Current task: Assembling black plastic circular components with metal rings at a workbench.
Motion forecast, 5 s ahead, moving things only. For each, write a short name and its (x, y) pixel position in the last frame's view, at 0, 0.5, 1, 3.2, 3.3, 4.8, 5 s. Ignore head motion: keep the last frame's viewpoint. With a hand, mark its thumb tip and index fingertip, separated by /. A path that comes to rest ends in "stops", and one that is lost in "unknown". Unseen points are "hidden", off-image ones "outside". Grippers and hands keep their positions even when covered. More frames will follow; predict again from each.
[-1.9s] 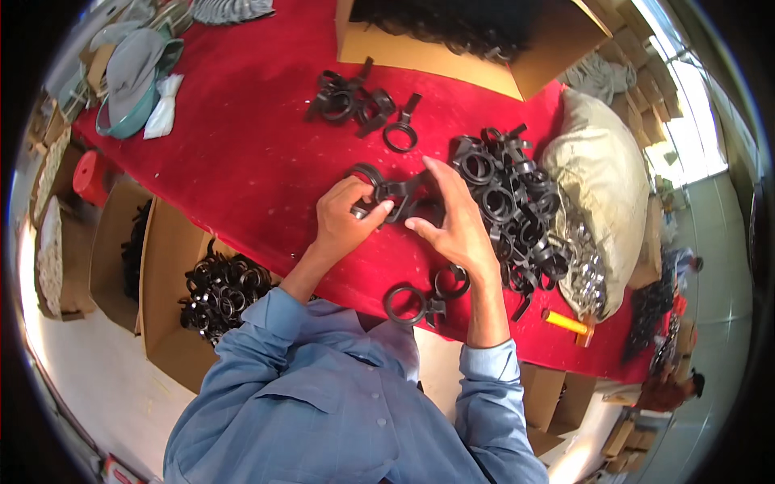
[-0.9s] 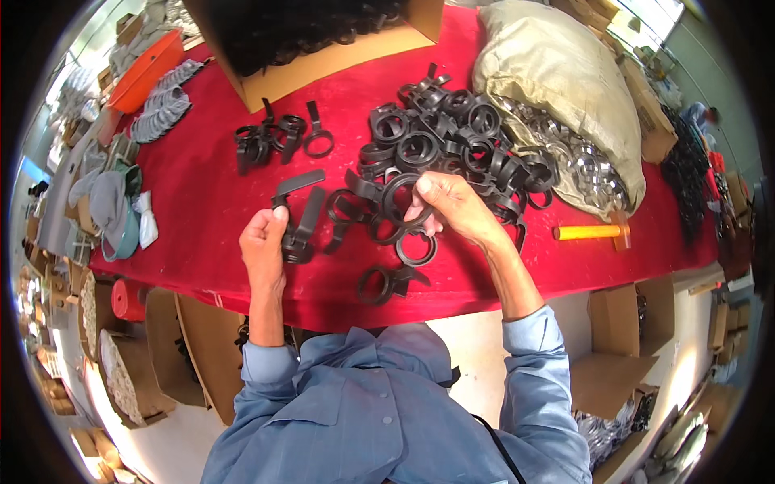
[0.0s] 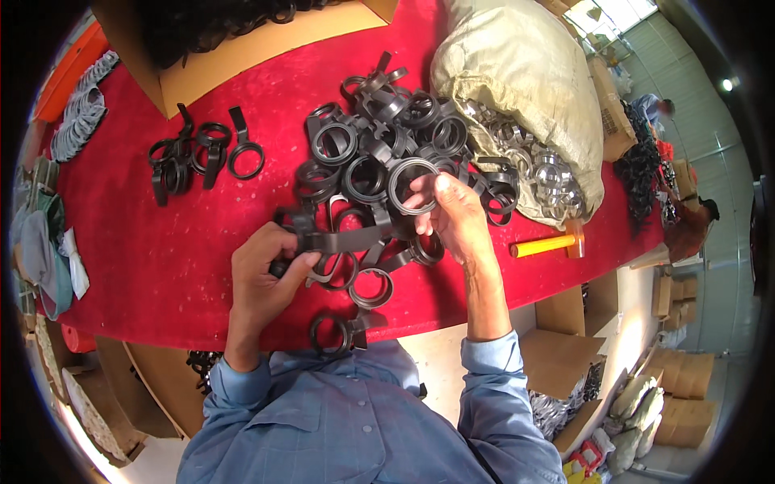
black plastic ring with tab: (294, 240) (301, 256) (310, 275) (283, 253) stops
black plastic ring with tab: (414, 186) (407, 171) stops
black plastic ring with tab: hidden (318, 226) (362, 226) (329, 242) (328, 243) (317, 244) (310, 246)
black plastic ring with tab: hidden hidden hidden (466, 176) (470, 170) (389, 226) (383, 230)
left hand: (313, 253)/(294, 255) (335, 258)/(321, 245) (327, 291)/(330, 249) (342, 276)/(347, 247) (340, 276)/(347, 248) (340, 277)/(335, 257) (336, 272)/(325, 261)
right hand: (442, 176)/(416, 184) (368, 274)/(371, 237) (383, 282)/(391, 266) (442, 236)/(446, 227) (445, 232)/(450, 222) (367, 285)/(375, 271) (364, 287)/(372, 274)

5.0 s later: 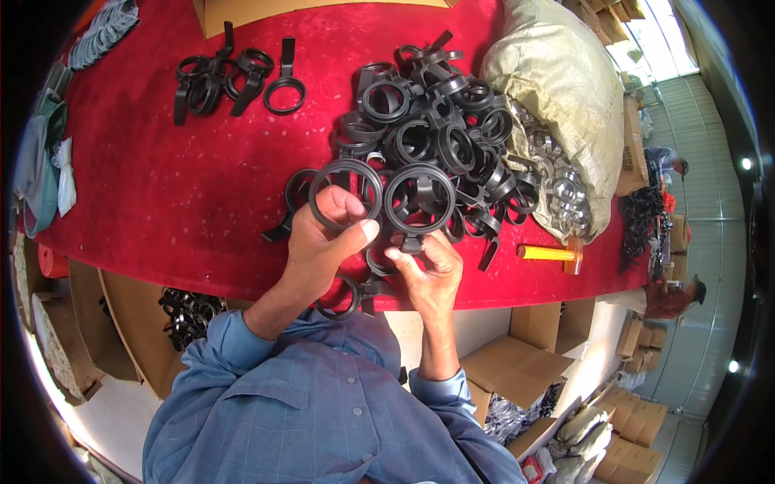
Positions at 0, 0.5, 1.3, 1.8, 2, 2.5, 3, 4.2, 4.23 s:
black plastic ring with tab: (346, 196) (347, 195) (90, 277) hidden hidden hidden hidden hidden hidden
black plastic ring with tab: (419, 198) (418, 201) (458, 139) hidden hidden hidden hidden hidden hidden
black plastic ring with tab: (338, 298) (338, 298) (338, 298) (338, 298) (332, 293) (372, 228) (367, 229) (380, 237) (382, 234)
pair of black plastic rings: (199, 86) (199, 86) (199, 86) (199, 86) (199, 86) (212, 73) (205, 109) (309, 219) (310, 219)
left hand: (368, 229)/(359, 215) (363, 226)/(357, 217) (101, 276)/(100, 273) (102, 289)/(101, 289) (97, 244)/(86, 240) (234, 101)/(216, 44) (206, 127)/(212, 86) (314, 183)/(351, 167) (310, 177)/(344, 160)
right hand: (386, 252)/(398, 240) (385, 256)/(394, 246) (465, 174)/(491, 144) (417, 262)/(425, 233) (341, 319)/(330, 284) (366, 249)/(366, 231) (362, 258)/(360, 228) (416, 253)/(422, 226) (414, 256)/(423, 230)

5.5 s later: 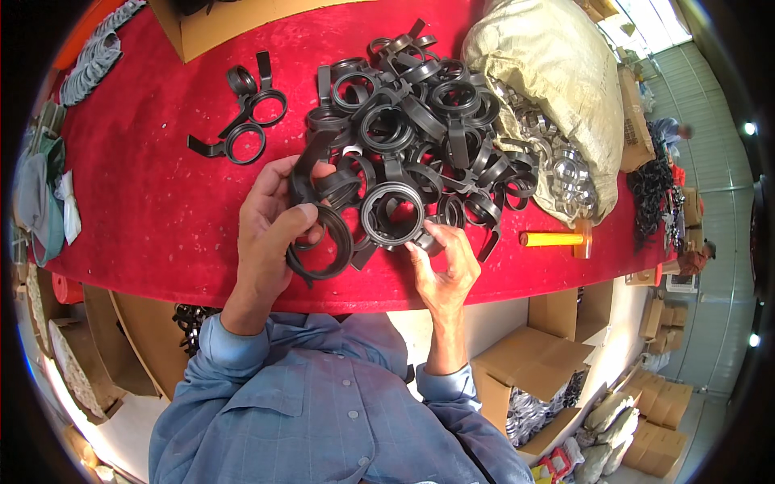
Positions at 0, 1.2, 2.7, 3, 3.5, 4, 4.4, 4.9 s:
black plastic ring with tab: (392, 214) (377, 179) hidden hidden hidden hidden hidden hidden
pair of black plastic rings: (320, 218) (359, 236) (389, 195) (410, 201) (411, 200) (411, 202) (422, 199) (421, 215)
left hand: (307, 208)/(311, 160) (334, 201)/(336, 175) (371, 232)/(390, 222) (392, 234)/(412, 204) (394, 232)/(398, 173) unknown
right hand: (410, 243)/(429, 222) (369, 268)/(383, 254) (436, 234)/(417, 220) (434, 232)/(419, 219) (436, 232)/(419, 218) (430, 235)/(419, 221) (447, 237)/(458, 210) (410, 228)/(447, 195)

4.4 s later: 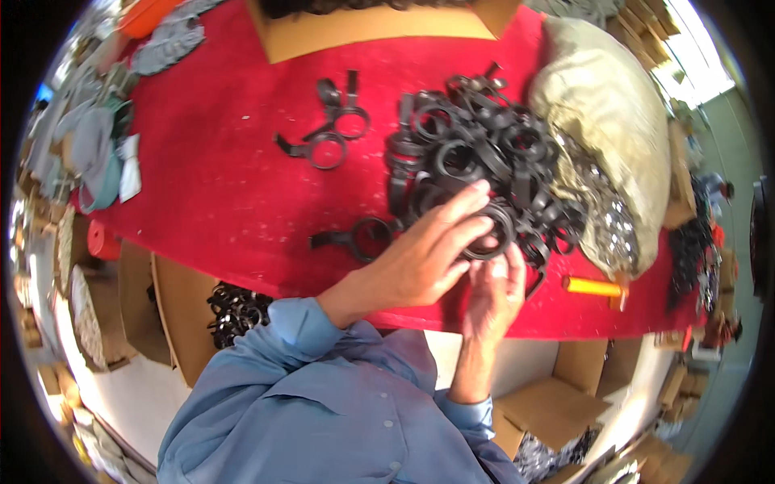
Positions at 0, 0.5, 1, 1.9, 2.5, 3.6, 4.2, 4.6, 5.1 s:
pair of black plastic rings: (483, 227) (479, 243) (492, 227) hidden hidden hidden hidden hidden hidden
black plastic ring with tab: (350, 122) (350, 122) (338, 108) (334, 149) (444, 259) (473, 243) (443, 236) (445, 221) (472, 180)
black plastic ring with tab: (328, 93) (323, 89) (312, 104) (355, 153) hidden (439, 239) (456, 258) (455, 242) (474, 185)
black plastic ring with tab: (326, 150) (326, 150) (326, 150) (326, 150) (326, 150) (326, 150) (326, 150) (326, 150) (259, 150)
left hand: (465, 265)/(490, 222) (339, 153)/(346, 109) (338, 128)/(332, 115) (299, 148)/(326, 152) (402, 243)/(420, 249) (417, 302)/(415, 314) (422, 319)/(422, 326) (387, 294)/(391, 303) (299, 172)/(288, 142)
right hand: (498, 266)/(510, 244) (467, 254)/(503, 228) (490, 229)/(525, 211) (431, 267)/(445, 238) (452, 290)/(471, 267) (454, 290)/(483, 271) (448, 289)/(467, 264) (446, 278)/(465, 260) (481, 224)/(496, 203)

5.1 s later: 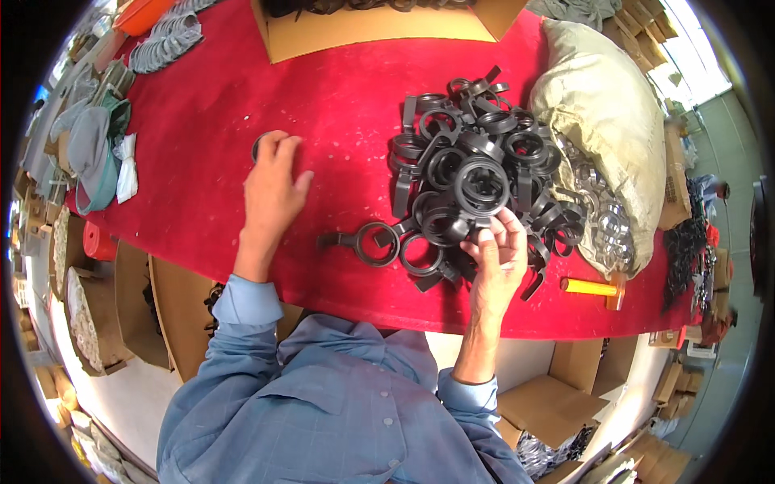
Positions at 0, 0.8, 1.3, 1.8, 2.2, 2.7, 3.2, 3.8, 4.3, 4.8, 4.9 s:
black plastic ring with tab: (377, 243) (377, 243) (377, 243) (377, 243) (377, 243) (377, 243) (377, 243) (377, 243) (377, 177) (344, 137) (344, 137)
black plastic ring with tab: (480, 184) (458, 187) (458, 188) (458, 191) hidden hidden hidden hidden hidden hidden hidden
black plastic ring with tab: (266, 150) (389, 184) (414, 196) (423, 210) (442, 230) (354, 198) hidden hidden hidden hidden hidden
heap of black plastic rings: (478, 175) (478, 175) (478, 175) (478, 175) (478, 175) (478, 175) (478, 175) (478, 175) (475, 158) (446, 126) (449, 130)
left hand: (306, 173)/(296, 142) (353, 245)/(357, 234) (382, 255)/(384, 248) (386, 265)/(386, 257) (389, 274)/(394, 268) (330, 271)/(328, 266) (181, 276)/(177, 277) (362, 290)/(324, 223) (388, 209)/(366, 130) (338, 178)/(329, 131) (364, 201)/(344, 141)
right hand: (487, 228)/(502, 207) (459, 252)/(477, 225) (460, 254)/(478, 226) (471, 260)/(495, 232) (454, 270)/(492, 224) (444, 260)/(457, 225) (460, 274)/(464, 249) (460, 297)/(533, 279) (432, 237)/(505, 199) (557, 218)/(574, 210) (572, 208)/(591, 210)

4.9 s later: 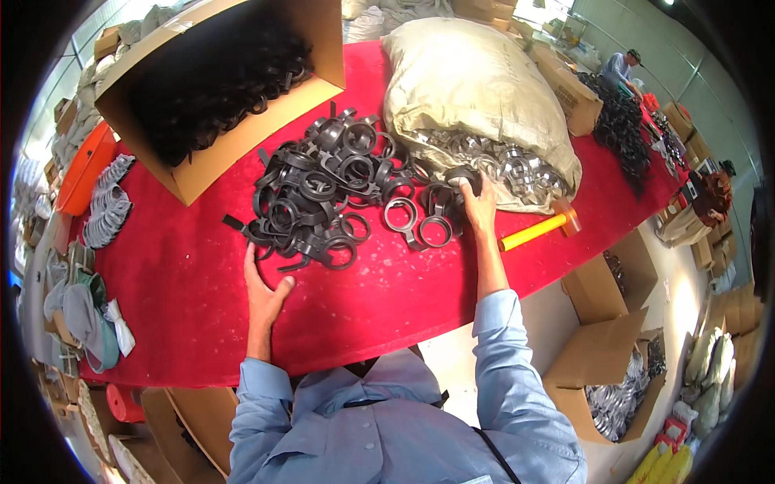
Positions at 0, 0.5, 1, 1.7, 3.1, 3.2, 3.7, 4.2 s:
left hand: (289, 280)/(252, 245) (294, 276)/(253, 250) (242, 277)/(243, 275) outside (312, 379)/(314, 345) (312, 375)/(315, 343) (354, 356)/(359, 332) (494, 469)/(491, 416)
right hand: (462, 182)/(483, 170) (363, 204)/(397, 176) (417, 267)/(418, 247) (431, 393)/(427, 392) (406, 360)/(404, 360) (404, 358)/(403, 358) (530, 298)/(532, 292) (480, 247)/(490, 235)

